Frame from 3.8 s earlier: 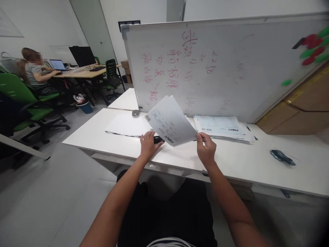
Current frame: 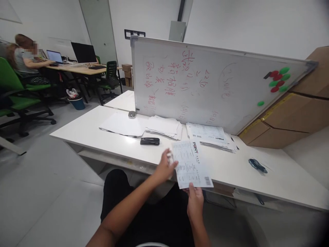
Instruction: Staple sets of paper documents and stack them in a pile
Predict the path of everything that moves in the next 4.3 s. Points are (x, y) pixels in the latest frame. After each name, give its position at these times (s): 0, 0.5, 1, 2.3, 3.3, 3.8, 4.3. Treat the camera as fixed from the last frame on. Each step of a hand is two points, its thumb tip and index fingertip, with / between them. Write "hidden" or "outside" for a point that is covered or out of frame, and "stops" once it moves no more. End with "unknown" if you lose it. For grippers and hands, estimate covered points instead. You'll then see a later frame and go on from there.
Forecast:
black stapler: (150, 141) (157, 144) (159, 149) (158, 148) (159, 145) stops
paper set with printed tables: (191, 164) (190, 171) (175, 168) (171, 163) (206, 130) (208, 131) (208, 131)
left hand: (175, 160)/(171, 149) (158, 147)/(156, 142) (161, 151)/(160, 146) (159, 137)/(159, 141) (163, 149)/(156, 146) stops
right hand: (191, 182)/(192, 176) (200, 185)/(201, 177) (189, 175)/(188, 168) (187, 165)/(189, 163) (219, 129)/(225, 127) (170, 136)/(171, 130) (172, 137)/(172, 132)

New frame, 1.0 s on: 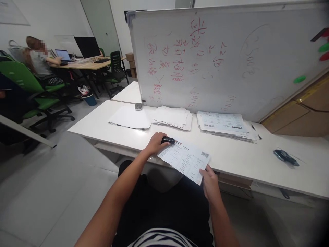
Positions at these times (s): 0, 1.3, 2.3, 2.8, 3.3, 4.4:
paper set with printed tables: (184, 159) (180, 155) (219, 118) (222, 119) stops
paper set with red-stamped cover: hidden hidden (173, 116) (173, 116) (173, 116) (188, 110)
left hand: (169, 143)/(167, 137) (165, 129)/(166, 132) (171, 140)/(163, 138) stops
right hand: (199, 167)/(199, 159) (197, 157)/(199, 154) (236, 116)/(244, 113) (178, 126)/(179, 120) (180, 128)/(180, 122) (206, 114)/(202, 118)

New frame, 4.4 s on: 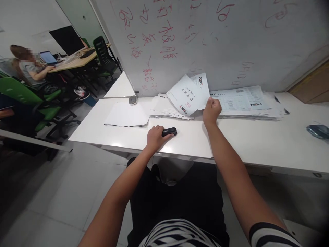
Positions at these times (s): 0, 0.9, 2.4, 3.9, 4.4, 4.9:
black stapler: (168, 132) (162, 130) (158, 133) (162, 131) (165, 134) (165, 134)
paper set with red-stamped cover: (189, 94) (182, 113) (189, 134) (207, 138) (198, 145) (196, 145)
left hand: (172, 134)/(164, 133) (169, 134)/(157, 121) (174, 138)/(163, 123) (166, 134)/(159, 125) (166, 136)/(165, 132) (165, 136)/(164, 132)
right hand: (212, 97)/(207, 102) (202, 128)/(196, 126) (210, 144)/(215, 136) (216, 152)/(215, 147) (211, 158)/(211, 159) (210, 155)/(210, 152)

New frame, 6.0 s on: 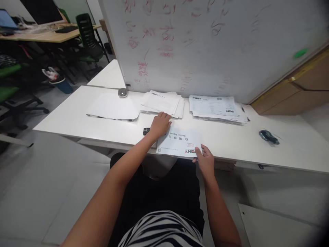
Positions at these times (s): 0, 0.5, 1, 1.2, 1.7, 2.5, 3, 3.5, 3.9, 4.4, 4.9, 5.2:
paper set with red-stamped cover: (179, 141) (198, 135) (212, 104) stops
paper set with printed tables: hidden hidden hidden (162, 102) (162, 102) (163, 101) (164, 100) (171, 87) (180, 137) (175, 167) (177, 136) (173, 133)
left hand: (171, 121)/(171, 118) (157, 133)/(156, 126) (156, 129)/(153, 124) (156, 129)/(154, 125) (157, 129)/(154, 124) (156, 128)/(154, 124) (156, 128)/(153, 123) (154, 126)/(150, 121) (151, 124)/(151, 121) (149, 155)/(144, 145) (150, 138)/(149, 137) (156, 137)/(152, 130)
right hand: (196, 147)/(196, 144) (220, 143)/(219, 142) (226, 103)/(240, 101) (188, 105)/(194, 98) (168, 116)/(170, 108) (175, 107)/(176, 104) (175, 108)/(176, 110) (185, 103)/(184, 105) (196, 151)/(192, 148) (200, 166)/(196, 164) (201, 142)/(207, 129) (191, 139)/(192, 132)

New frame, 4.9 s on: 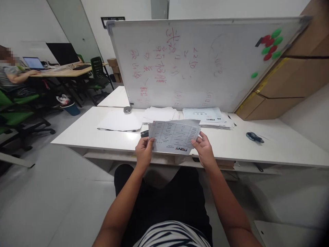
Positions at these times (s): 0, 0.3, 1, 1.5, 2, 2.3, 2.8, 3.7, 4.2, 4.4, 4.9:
black stapler: (146, 134) (146, 134) (152, 132) (154, 139) (154, 139) (152, 139) (152, 138) (155, 139) stops
paper set with printed tables: (174, 137) (171, 136) (190, 150) (182, 151) (173, 153) (174, 152) (173, 152) (181, 155) (186, 157) (187, 155) (191, 154)
left hand: (153, 140)/(152, 140) (158, 141)/(154, 135) (158, 136)/(154, 128) (157, 140)/(154, 137) (157, 134)/(156, 135) (164, 127)/(162, 131) (166, 130)/(163, 132) (186, 173)/(186, 159) (198, 177)/(199, 166) (199, 178)/(201, 167) (202, 184)/(205, 179)
right hand: (193, 139)/(197, 130) (186, 141)/(187, 135) (200, 161)/(199, 158) (194, 160)/(192, 157) (188, 158)/(185, 154) (189, 157)/(187, 155) (188, 158)/(186, 156) (197, 161)/(193, 166) (203, 162)/(193, 164) (200, 163)/(195, 167) (203, 166)/(201, 161)

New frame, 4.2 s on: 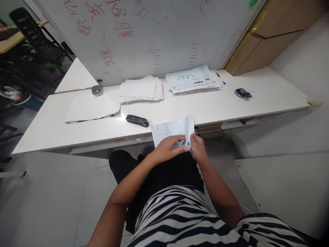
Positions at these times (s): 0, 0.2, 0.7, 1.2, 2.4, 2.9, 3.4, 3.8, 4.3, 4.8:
paper set with printed tables: (173, 133) (175, 130) (179, 128) (182, 133) (186, 79) stops
left hand: (187, 150)/(188, 139) (189, 150)/(190, 139) (193, 154)/(195, 148) (163, 133)/(157, 124) (136, 110)/(137, 116) stops
right hand: (191, 134)/(182, 137) (188, 136)/(184, 140) (192, 138)/(190, 132) (198, 136)/(195, 132) (190, 74)/(200, 66) (144, 100)/(145, 95) (151, 96)/(151, 98) (148, 94)/(149, 100) (147, 96)/(150, 100) (145, 94)/(150, 98)

